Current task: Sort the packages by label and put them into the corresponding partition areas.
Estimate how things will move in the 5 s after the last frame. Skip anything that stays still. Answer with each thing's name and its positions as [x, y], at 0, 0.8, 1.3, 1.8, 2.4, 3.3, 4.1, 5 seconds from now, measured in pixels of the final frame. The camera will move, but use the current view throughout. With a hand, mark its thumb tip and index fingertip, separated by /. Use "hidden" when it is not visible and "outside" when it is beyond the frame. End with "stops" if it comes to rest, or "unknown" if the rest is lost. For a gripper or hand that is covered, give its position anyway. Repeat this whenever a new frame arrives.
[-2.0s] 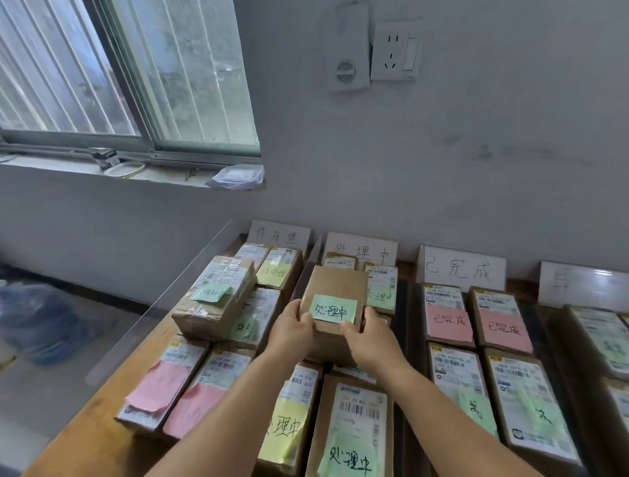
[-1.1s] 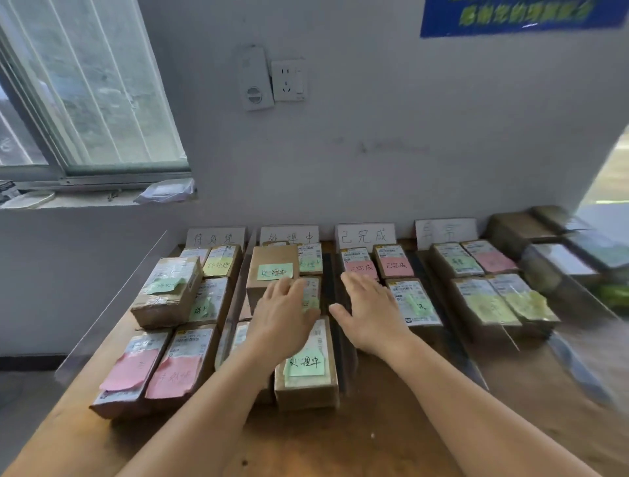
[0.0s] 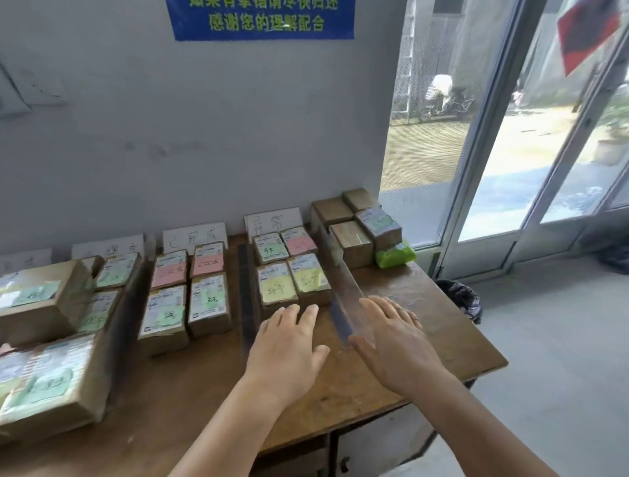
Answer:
small box with green 已完成 note: [378, 227] [378, 227] [378, 227] [378, 227] [382, 213] [367, 221] [360, 216] [243, 300]
bright green mailer bag: [395, 256] [395, 256] [395, 256] [395, 256] [395, 256] [384, 240] [390, 216] [306, 337]
left hand: [328, 336]/[315, 291] [373, 254]/[362, 232] [373, 236]/[358, 221] [367, 238]/[346, 233] [380, 215]/[373, 217] [361, 228]/[348, 221] [351, 229]/[337, 220] [229, 321]/[207, 304]
right hand: [349, 327]/[359, 287] [389, 253]/[398, 234] [388, 229]/[393, 214] [384, 231]/[393, 215] [390, 224]/[398, 209] [377, 258]/[394, 237] [387, 245]/[404, 214] [295, 367]/[315, 326]

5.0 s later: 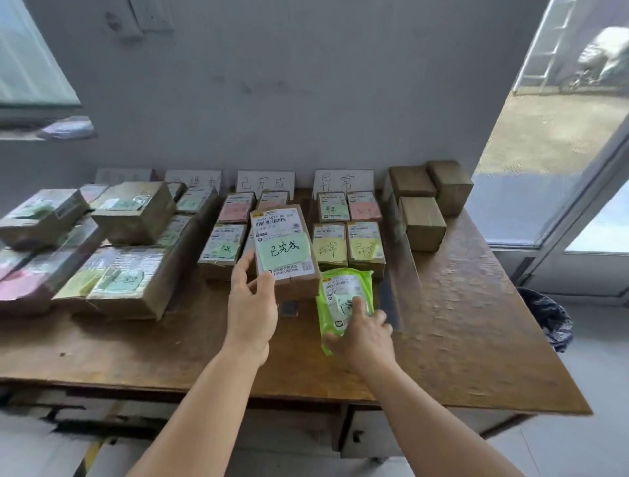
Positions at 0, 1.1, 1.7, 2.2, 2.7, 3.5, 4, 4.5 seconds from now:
small box with green 已完成 note: [284, 250] [257, 270] [226, 306] [227, 296] [225, 296] [199, 299] stops
bright green mailer bag: [344, 305] [333, 291] stops
left hand: [267, 268]/[252, 246] [243, 285]/[226, 268] [186, 311]/[183, 296] [196, 320]/[200, 294] [210, 308]/[211, 271] [391, 284]/[381, 238] [457, 255]/[446, 218] [452, 226]/[433, 204]
right hand: [326, 331]/[356, 298] [281, 270]/[290, 241] [213, 324]/[222, 295] [204, 317]/[208, 289] [215, 309]/[227, 267] [407, 291]/[424, 239] [480, 268]/[499, 229] [459, 229]/[470, 211]

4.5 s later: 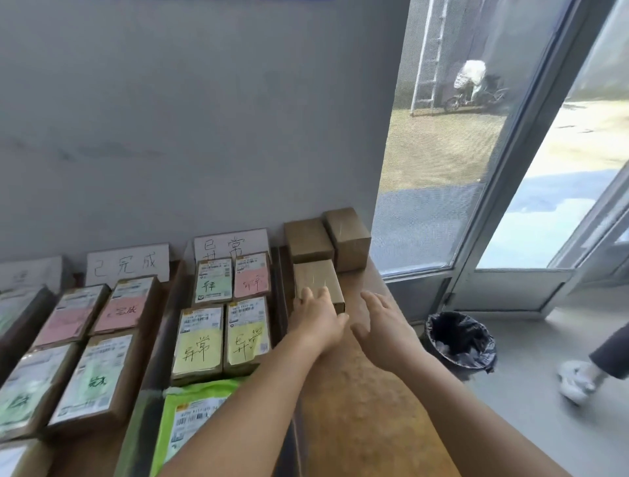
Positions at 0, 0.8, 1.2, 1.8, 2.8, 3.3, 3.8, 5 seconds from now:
small box with yellow 已完成 note: [318, 286] [330, 277] [348, 279] [334, 290] [337, 298] [337, 298] [337, 298] [330, 289]
cardboard box with green 异常 note: [347, 238] [347, 238] [347, 238] [347, 238] [348, 231] [360, 223] [369, 215] [376, 269]
left hand: [345, 311]/[322, 282] [341, 293]/[328, 271] [356, 295]/[351, 289] [342, 303]/[323, 286] [364, 234]/[340, 227] [377, 219]/[341, 224] [378, 227]/[343, 229] [327, 294]/[313, 298]
right hand: [351, 319]/[362, 287] [350, 290]/[356, 300] [360, 287]/[365, 287] [354, 295]/[359, 294] [373, 248]/[365, 245] [388, 245]/[371, 223] [388, 221]/[390, 210] [387, 265]/[392, 265]

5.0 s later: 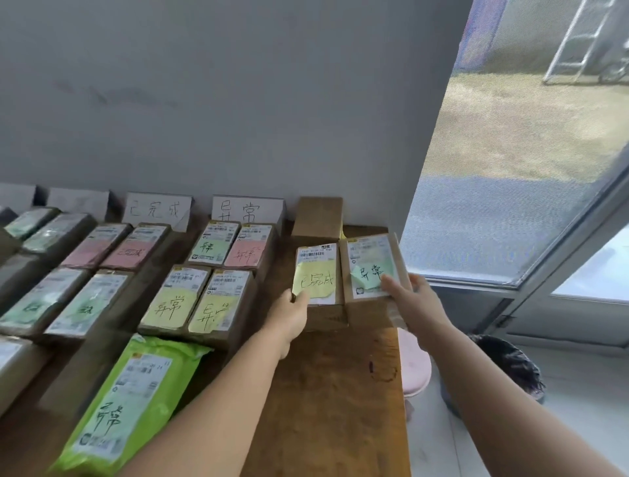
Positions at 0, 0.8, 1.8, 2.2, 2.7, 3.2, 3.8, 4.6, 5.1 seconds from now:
small box with yellow 已完成 note: [318, 282] [206, 248] outside outside outside outside outside outside outside
cardboard box with green 异常 note: [374, 274] [291, 249] [85, 440] [100, 441] [133, 447] [152, 426] stops
left hand: [304, 288]/[296, 287] [177, 262]/[180, 250] outside outside outside outside outside outside outside
right hand: [382, 274]/[397, 274] [317, 267]/[314, 251] [93, 451]/[153, 418] [113, 462]/[165, 426] outside/[162, 406] [142, 449]/[166, 384] outside outside outside

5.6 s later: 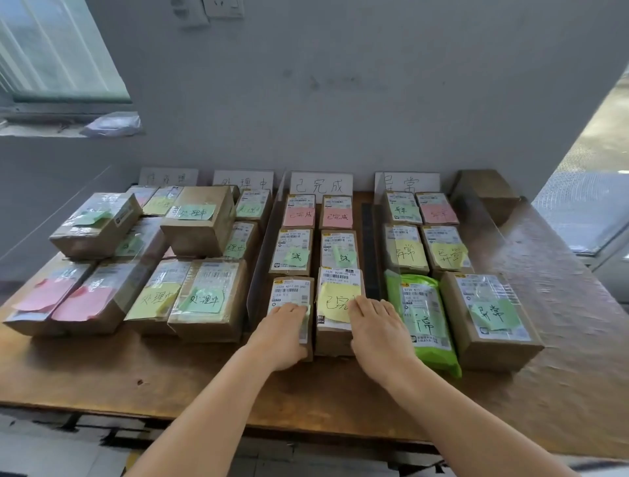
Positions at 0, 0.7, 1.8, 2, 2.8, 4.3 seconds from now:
cardboard box with boldly written yellow 已完成 note: [486, 195] [486, 195] [486, 195] [486, 189] [531, 211] [393, 185]
left hand: [304, 344]/[306, 298] [451, 247]/[441, 206] [515, 197]/[490, 184] [516, 192]/[488, 185] [554, 206]/[509, 214] [399, 184]/[397, 180]
right hand: [351, 330]/[347, 292] [457, 259]/[470, 213] [525, 207]/[528, 191] [521, 213]/[512, 201] [568, 226]/[550, 213] [429, 188]/[419, 172]

